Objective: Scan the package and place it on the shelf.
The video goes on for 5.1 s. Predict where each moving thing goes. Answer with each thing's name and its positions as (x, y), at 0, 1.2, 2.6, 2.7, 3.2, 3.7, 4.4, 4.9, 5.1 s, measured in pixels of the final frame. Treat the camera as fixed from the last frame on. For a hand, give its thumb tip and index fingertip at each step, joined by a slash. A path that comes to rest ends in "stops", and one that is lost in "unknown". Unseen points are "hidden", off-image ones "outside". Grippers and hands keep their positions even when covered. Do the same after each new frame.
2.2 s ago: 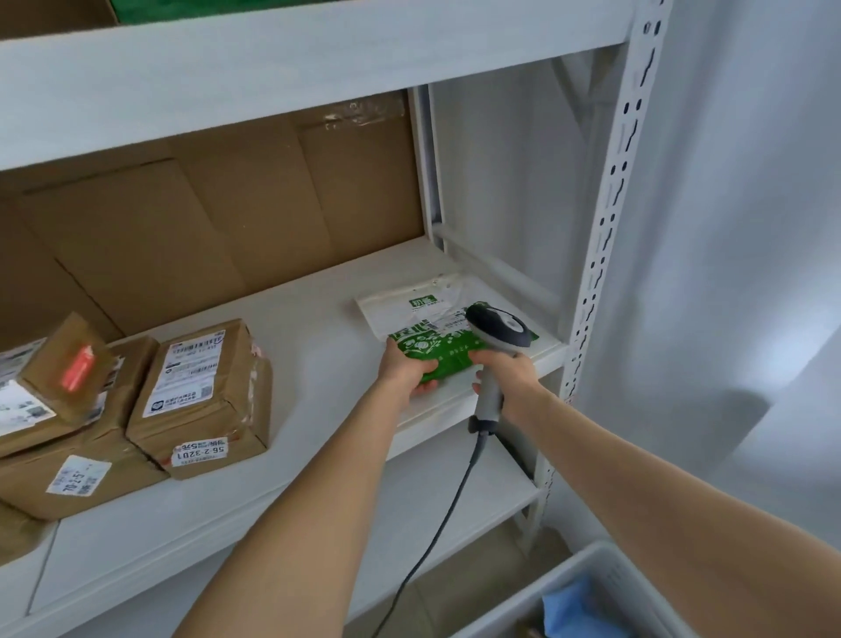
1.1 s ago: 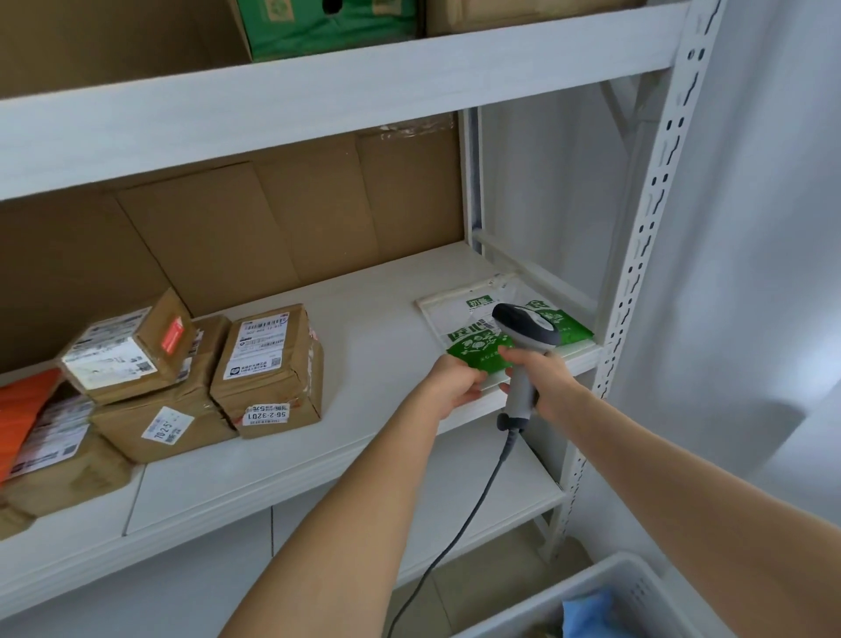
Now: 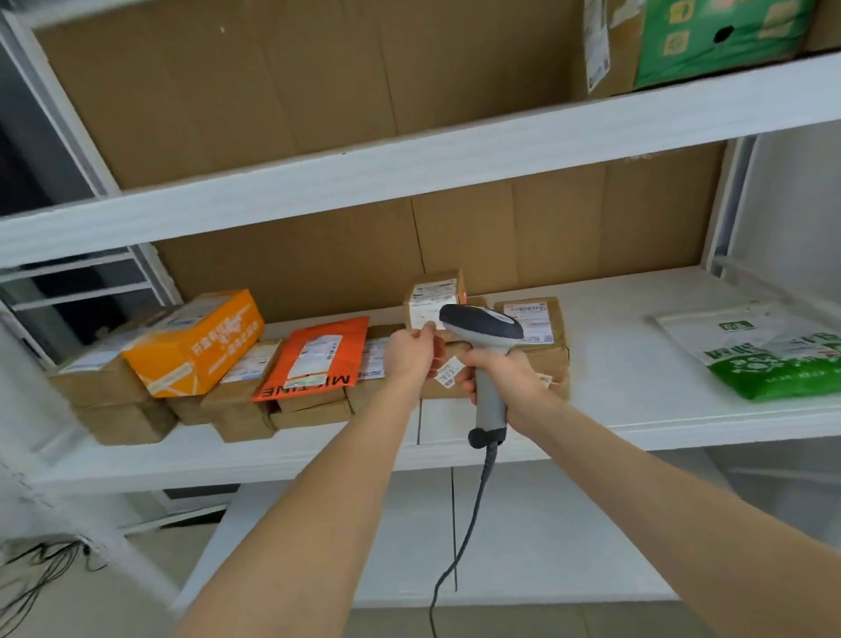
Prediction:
corded barcode scanner: (488, 358) (436, 297) (817, 371) (834, 384) outside outside outside outside outside
orange mailer bag: (313, 359) (400, 274) (685, 350) (690, 350) (727, 368) stops
left hand: (427, 322)/(441, 342) (347, 274)/(345, 290) (698, 363)/(667, 355) (697, 352)/(681, 345) outside outside outside outside outside
right hand: (459, 364)/(465, 366) (411, 301)/(418, 291) (777, 367)/(782, 364) (792, 378)/(796, 376) outside outside outside outside outside

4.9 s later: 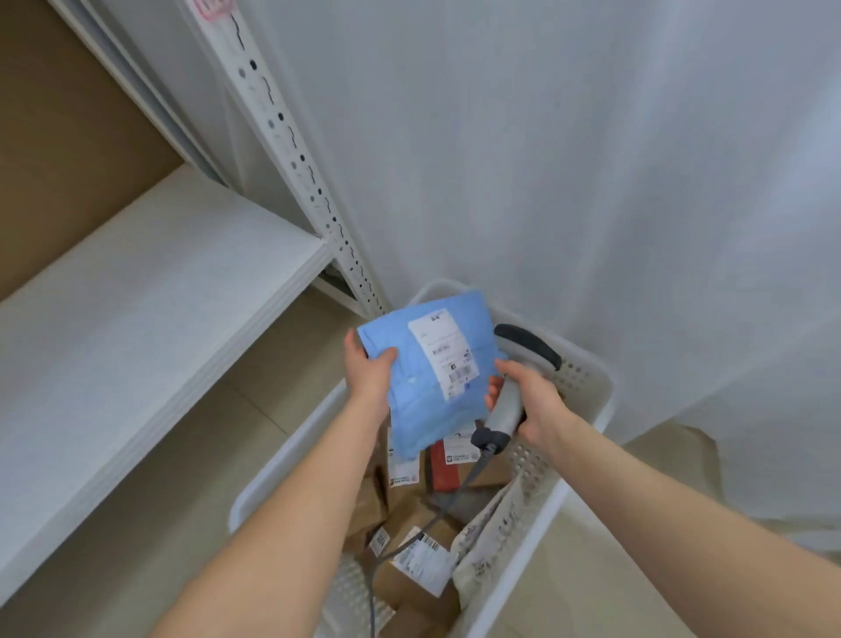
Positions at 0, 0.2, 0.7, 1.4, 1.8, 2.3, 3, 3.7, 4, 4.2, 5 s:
corded barcode scanner: (516, 379) (525, 344) outside hidden hidden hidden hidden hidden hidden hidden hidden
blue mailer bag: (434, 368) (407, 312) outside outside outside outside hidden outside outside outside outside
left hand: (394, 350)/(370, 327) (339, 303)/(342, 296) outside unknown
right hand: (490, 366)/(490, 374) (485, 335)/(490, 340) outside/(397, 10) unknown

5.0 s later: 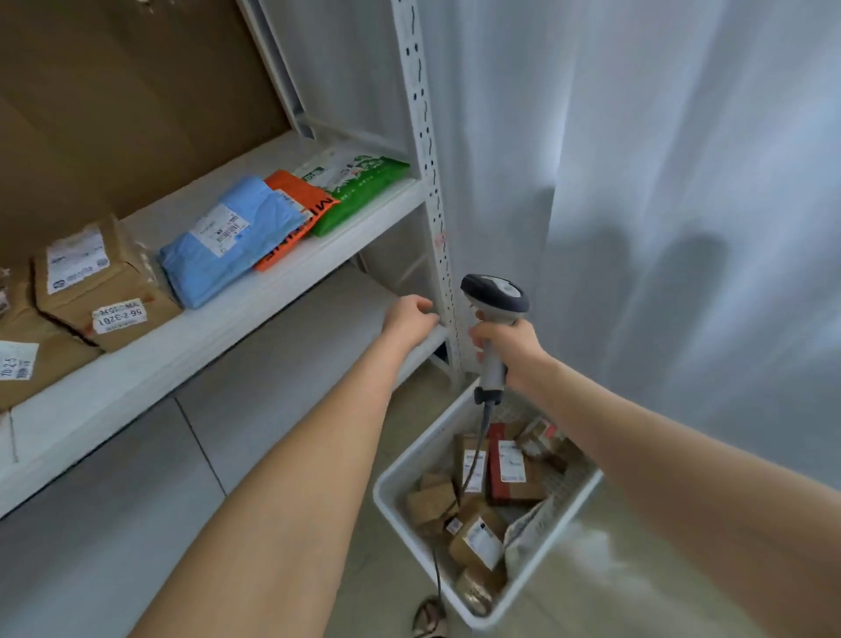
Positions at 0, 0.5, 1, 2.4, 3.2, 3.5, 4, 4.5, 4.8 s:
corded barcode scanner: (494, 324) (567, 404) (583, 432) (554, 351) (585, 341) (586, 348) (619, 337) (619, 334) (626, 339)
small cardboard box with red and white tape: (540, 438) (543, 436) (546, 434) (469, 349) (473, 304) (476, 301) (488, 295) stops
left hand: (436, 316)/(431, 304) (520, 407)/(514, 392) (543, 436)/(534, 422) (503, 341)/(484, 324) (545, 334)/(494, 321) (561, 343)/(472, 315) (552, 345)/(496, 318) (526, 338)/(494, 324) (525, 342)/(484, 312)
right hand: (470, 337)/(474, 325) (546, 408)/(552, 401) (567, 429)/(575, 430) (525, 354)/(530, 348) (552, 366)/(557, 345) (556, 368)/(554, 343) (584, 355)/(600, 342) (585, 348)/(595, 333) (590, 331)/(598, 328)

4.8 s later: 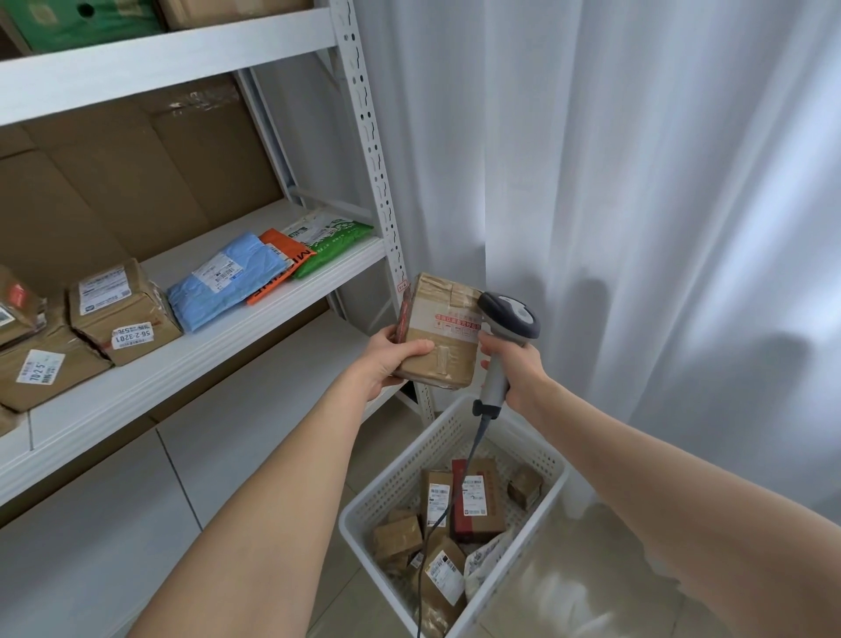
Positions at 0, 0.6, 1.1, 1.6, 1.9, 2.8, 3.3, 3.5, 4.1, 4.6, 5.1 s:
corded barcode scanner: (503, 343) (497, 346) (494, 343) (496, 347) (495, 342) (481, 363) (475, 359) (481, 359) (487, 359) (486, 356) (455, 350)
small cardboard box with red and white tape: (440, 330) (428, 325) (436, 335) (433, 336) (434, 340) (403, 329) (394, 328) (400, 327) (399, 326) (393, 328) (378, 328)
left hand: (433, 345)/(411, 328) (405, 328)/(415, 340) (431, 327)/(417, 341) (400, 330)/(407, 325) (428, 356)/(406, 338) (402, 346)/(379, 321) (392, 345)/(369, 323) (399, 344)/(377, 322) (395, 344)/(376, 321) (389, 345)/(371, 323) (371, 343)/(349, 327)
right hand: (477, 337)/(487, 337) (470, 332)/(473, 339) (467, 342)/(477, 337) (465, 352)/(475, 345) (468, 349)/(473, 341) (461, 373)/(463, 375) (453, 368)/(455, 369) (460, 371)/(464, 370) (466, 369)/(471, 369) (464, 366)/(466, 366) (433, 356)/(433, 355)

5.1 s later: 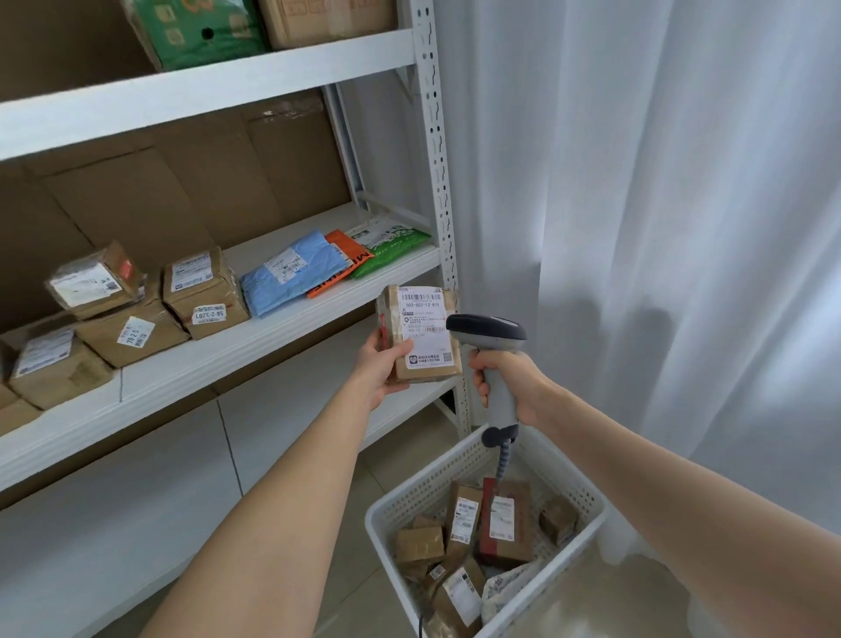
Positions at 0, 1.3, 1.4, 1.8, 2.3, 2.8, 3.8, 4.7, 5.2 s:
corded barcode scanner: (493, 363) (204, 236) (212, 238) (306, 260) (451, 350) (483, 406) (486, 484) (504, 378) (507, 352)
small cardboard box with red and white tape: (420, 333) (177, 252) stops
long cardboard box with 3003 sticker: (463, 517) (463, 517) (463, 517) (463, 517) (463, 517) (463, 517) (462, 513) (472, 387) (467, 338)
left hand: (413, 346)/(393, 328) (147, 240)/(140, 248) (146, 234)/(122, 229) (254, 247)/(257, 239) (415, 357)/(414, 350) (441, 420)/(437, 412) (466, 480)/(464, 490) (465, 375)/(465, 383) (465, 344)/(437, 329)
right hand: (470, 366)/(470, 365) (178, 237)/(197, 239) (188, 239)/(205, 240) (285, 261)/(293, 259) (430, 349)/(437, 349) (465, 404)/(471, 403) (473, 481)/(476, 485) (487, 371)/(486, 375) (483, 354)/(493, 354)

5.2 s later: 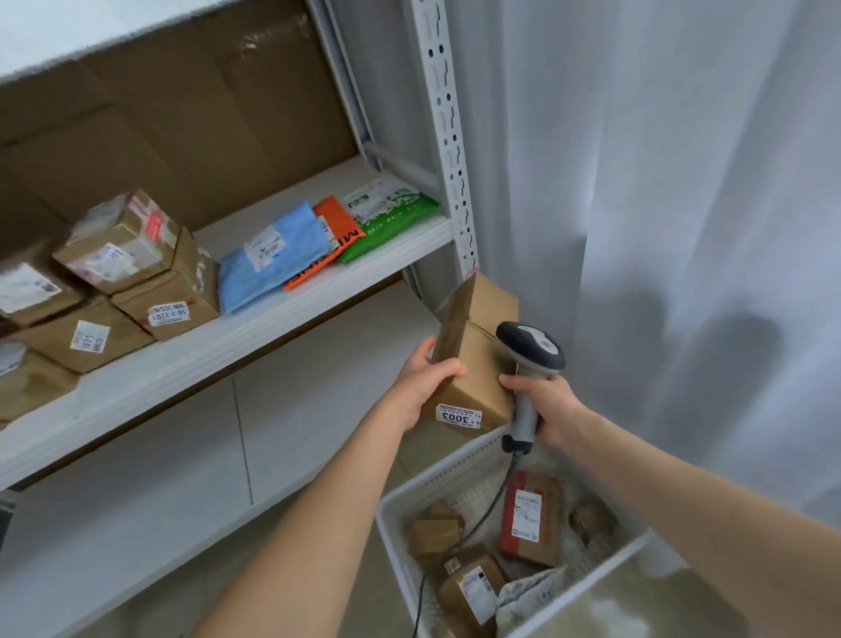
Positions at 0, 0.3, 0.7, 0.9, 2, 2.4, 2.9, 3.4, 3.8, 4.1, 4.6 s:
corded barcode scanner: (528, 375) (459, 395) (406, 470) (424, 494) (203, 487) (143, 539) (112, 545) (81, 531) (71, 530) (80, 527) (68, 545)
long cardboard box with 3003 sticker: (474, 353) (400, 373) (335, 432) (340, 446) (139, 451) (165, 415) (178, 411) (166, 394) (164, 387) (172, 388) (177, 391)
left hand: (467, 367)/(436, 338) (383, 398)/(365, 339) (323, 405)/(326, 419) (320, 462)/(340, 441) (125, 456)/(167, 420) (149, 485)/(179, 428) (166, 481)/(186, 422) (160, 461)/(182, 407) (163, 452)/(181, 402) (167, 452)/(189, 405) (171, 453)/(193, 411)
right hand: (494, 379)/(510, 373) (418, 395)/(447, 385) (357, 447)/(387, 434) (374, 480)/(402, 466) (148, 466)/(212, 447) (129, 513)/(130, 526) (100, 531)/(99, 540) (78, 515)/(64, 533) (69, 513)/(53, 530) (66, 512)/(71, 515) (63, 527)/(53, 537)

